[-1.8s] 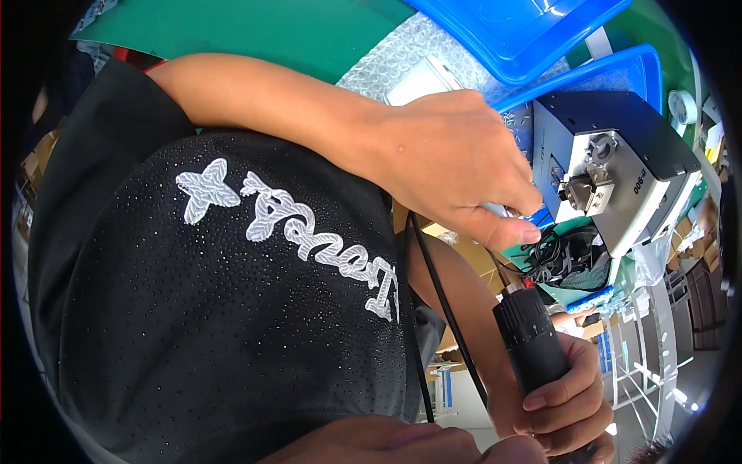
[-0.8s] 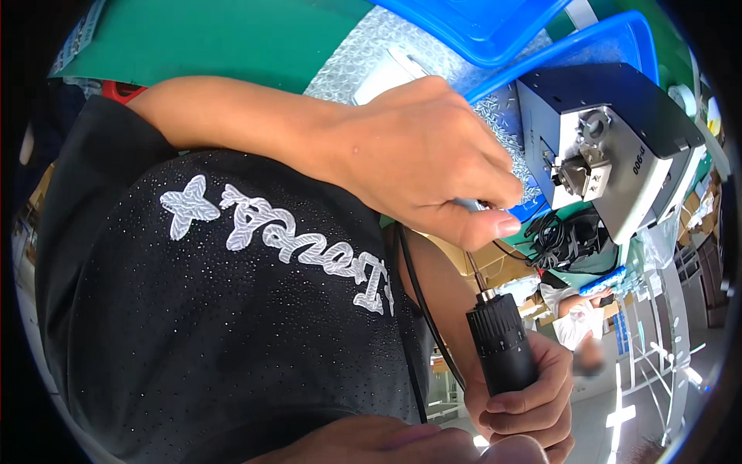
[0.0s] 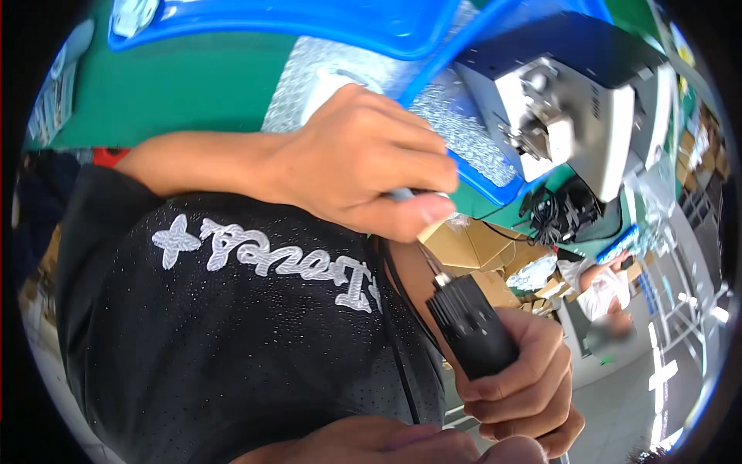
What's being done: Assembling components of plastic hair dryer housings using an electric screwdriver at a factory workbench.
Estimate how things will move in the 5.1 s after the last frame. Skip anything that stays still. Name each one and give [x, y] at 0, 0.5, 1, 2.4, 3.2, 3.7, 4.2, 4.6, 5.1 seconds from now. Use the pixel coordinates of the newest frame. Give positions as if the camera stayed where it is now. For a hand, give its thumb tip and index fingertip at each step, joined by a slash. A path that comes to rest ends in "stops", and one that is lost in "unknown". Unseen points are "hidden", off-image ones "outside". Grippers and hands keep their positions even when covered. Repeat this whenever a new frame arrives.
black electric screwdriver: [475, 333] [529, 300] [528, 157] [499, 149] [621, 268] [504, 350] [505, 316] [620, 263] [532, 343]
pale blue plastic housing: [354, 122] outside hidden hidden hidden hidden hidden hidden hidden
pale blue plastic housing: hidden hidden hidden [329, 135] [376, 154] [372, 154] [369, 149] [368, 158] [364, 156]
small pale blue end cap: hidden hidden hidden [391, 167] [424, 184] [436, 188] [432, 199] [437, 196] [438, 192]
left hand: [431, 203]/[429, 181] [536, 81]/outside unknown
right hand: [543, 441]/[551, 434] [535, 374]/[570, 304] [482, 87]/[562, 81] [423, 188]/[486, 98] [621, 373]/[674, 248] outside outside [591, 410]/[670, 311] outside

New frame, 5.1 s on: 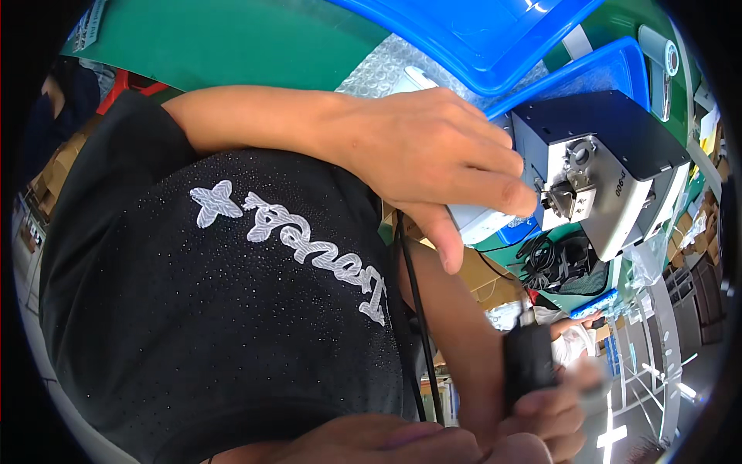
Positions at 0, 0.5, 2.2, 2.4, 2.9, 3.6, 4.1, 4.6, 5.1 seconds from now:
black electric screwdriver: [531, 371] [581, 347] [496, 357] [682, 224] hidden hidden [520, 195] [580, 374] [531, 371]
pale blue plastic housing: [458, 180] [456, 179] [448, 146] hidden hidden [636, 14] stops
pale blue plastic housing: hidden hidden hidden hidden hidden hidden [336, 151] [451, 172] [454, 178]
small pale blue end cap: [486, 226] [482, 230] [468, 222] hidden hidden hidden hidden hidden hidden
small pale blue end cap: hidden hidden hidden hidden hidden hidden [380, 231] [469, 206] [476, 217]
left hand: [432, 282]/[510, 203] [432, 279]/[510, 204] [425, 281]/[497, 195] unknown
right hand: outside [560, 438]/[639, 349] outside unknown

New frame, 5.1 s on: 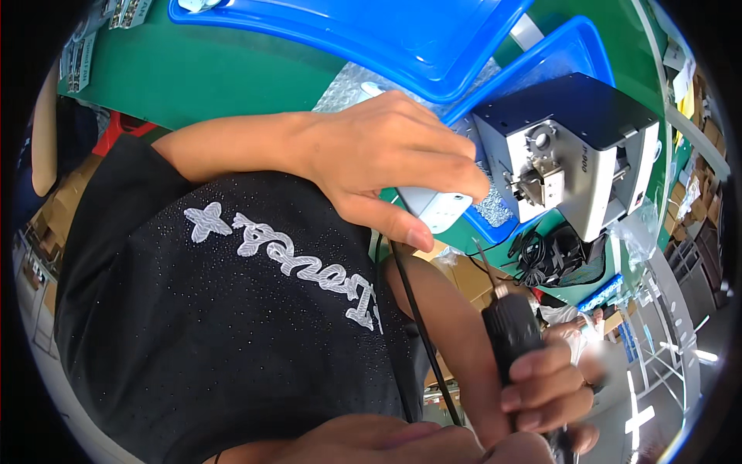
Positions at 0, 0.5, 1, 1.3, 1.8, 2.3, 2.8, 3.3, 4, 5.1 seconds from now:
black electric screwdriver: [522, 354] [518, 328] [610, 289] [542, 341] [522, 327] [597, 319] [509, 369] [503, 319] outside [542, 123]
pale blue plastic housing: [417, 180] [421, 177] [425, 182] [428, 178] [426, 177] [426, 180] [426, 174] [426, 156] hidden hidden
small pale blue end cap: [444, 212] [450, 220] [457, 223] [459, 222] [460, 225] [458, 217] [461, 215] [469, 215] hidden hidden
left hand: [421, 254]/[466, 193] [424, 266]/[468, 201] [433, 267]/[473, 196] [431, 265]/[473, 193] [432, 274]/[476, 197] [422, 266]/[473, 194] [422, 259]/[472, 190] [436, 259]/[479, 197] unknown
right hand: outside/[591, 438] outside/[625, 442] [593, 405]/[658, 301] [561, 457]/[607, 400] outside/[596, 442] [561, 454]/[638, 373] outside/[568, 462] outside/[569, 424] outside [345, 124]/[498, 59]

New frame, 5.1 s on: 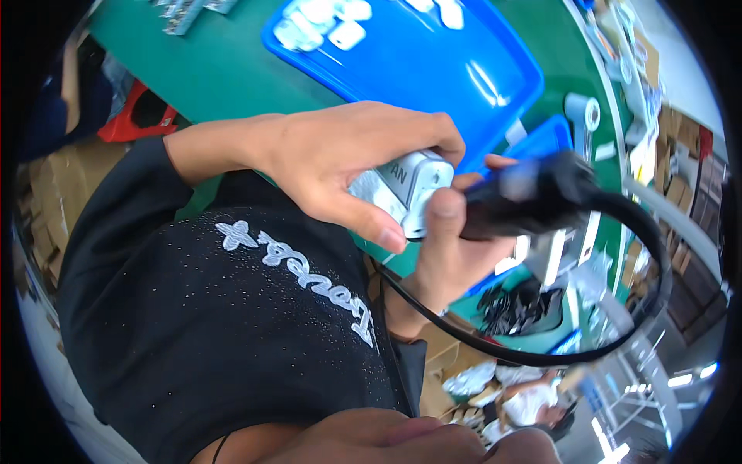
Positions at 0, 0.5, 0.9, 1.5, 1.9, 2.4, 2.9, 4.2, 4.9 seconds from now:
black electric screwdriver: [522, 200] [563, 308] [527, 366] [508, 362] [497, 360] [500, 358] [528, 347] [560, 339] [511, 354]
pale blue plastic housing: [392, 189] [421, 233] [422, 233] [422, 234] [423, 230] [423, 236] stops
small pale blue end cap: [429, 195] [441, 246] [442, 257] [444, 256] [444, 261] stops
left hand: [394, 241]/[445, 167] [422, 270]/[463, 234] [415, 283]/[455, 245] [417, 287]/[458, 246] [415, 289]/[456, 250] [411, 295]/[455, 249] stops
right hand: [431, 187]/[501, 160] [561, 387]/[597, 303] [533, 443]/[586, 386] unknown

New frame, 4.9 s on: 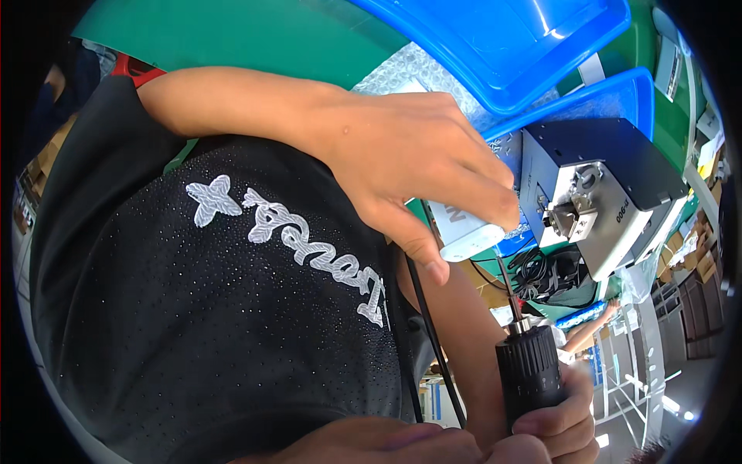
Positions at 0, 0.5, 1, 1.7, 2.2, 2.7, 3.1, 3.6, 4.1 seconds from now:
black electric screwdriver: [532, 377] [536, 362] [528, 389] [525, 367] [518, 378] [572, 400] [542, 356] [514, 285] outside
pale blue plastic housing: [450, 197] [452, 197] [455, 209] [455, 204] [459, 214] [455, 201] [464, 154] [591, 32] hidden
small pale blue end cap: [472, 244] [475, 252] [477, 252] [480, 242] [483, 250] [481, 233] [497, 240] hidden hidden
left hand: [424, 284]/[495, 221] [428, 292]/[493, 228] [427, 282]/[499, 227] [425, 283]/[501, 224] [431, 283]/[504, 227] [436, 270]/[504, 220] [458, 256]/[535, 218] unknown
right hand: outside outside/[546, 462] outside outside outside [575, 449]/[602, 424] [522, 439]/[591, 385] [519, 334]/[556, 264] outside

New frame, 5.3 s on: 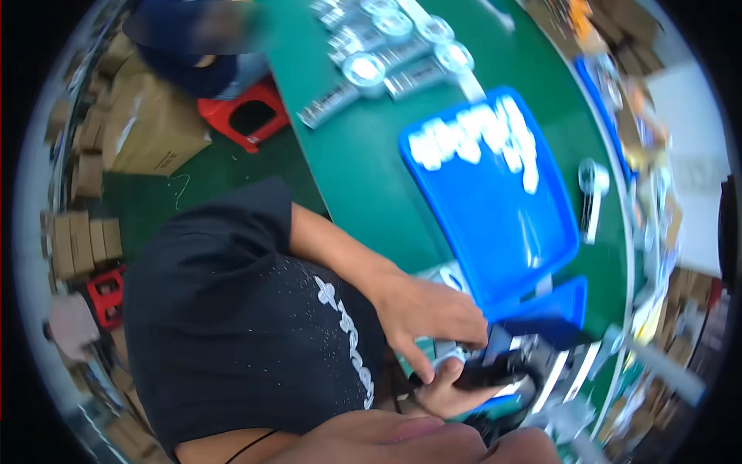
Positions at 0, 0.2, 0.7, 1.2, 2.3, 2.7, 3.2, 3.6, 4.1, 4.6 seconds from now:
black electric screwdriver: [493, 371] [497, 407] [524, 427] [533, 428] [487, 435] [537, 426] [482, 459] [482, 438] [485, 426] [564, 215]
pale blue plastic housing: [446, 319] [455, 338] [461, 338] [485, 327] [477, 327] [474, 331] [473, 329] [471, 323] [468, 301] [570, 126]
small pale blue end cap: [450, 360] [450, 362] [450, 365] [471, 354] [476, 361] [473, 360] [475, 361] [472, 360] [468, 352] hidden
left hand: [425, 380]/[472, 343] [428, 381]/[463, 355] [426, 381]/[465, 360] [444, 373]/[483, 344] [450, 378]/[482, 351] [447, 377]/[485, 351] [448, 378]/[484, 351] [447, 378]/[484, 352] [440, 371]/[488, 343] [554, 142]/[570, 137]
right hand: [458, 357]/[502, 352] [476, 448]/[513, 403] outside/[567, 426] outside/[569, 437] outside outside/[567, 416] outside outside outside [531, 194]/[566, 209]

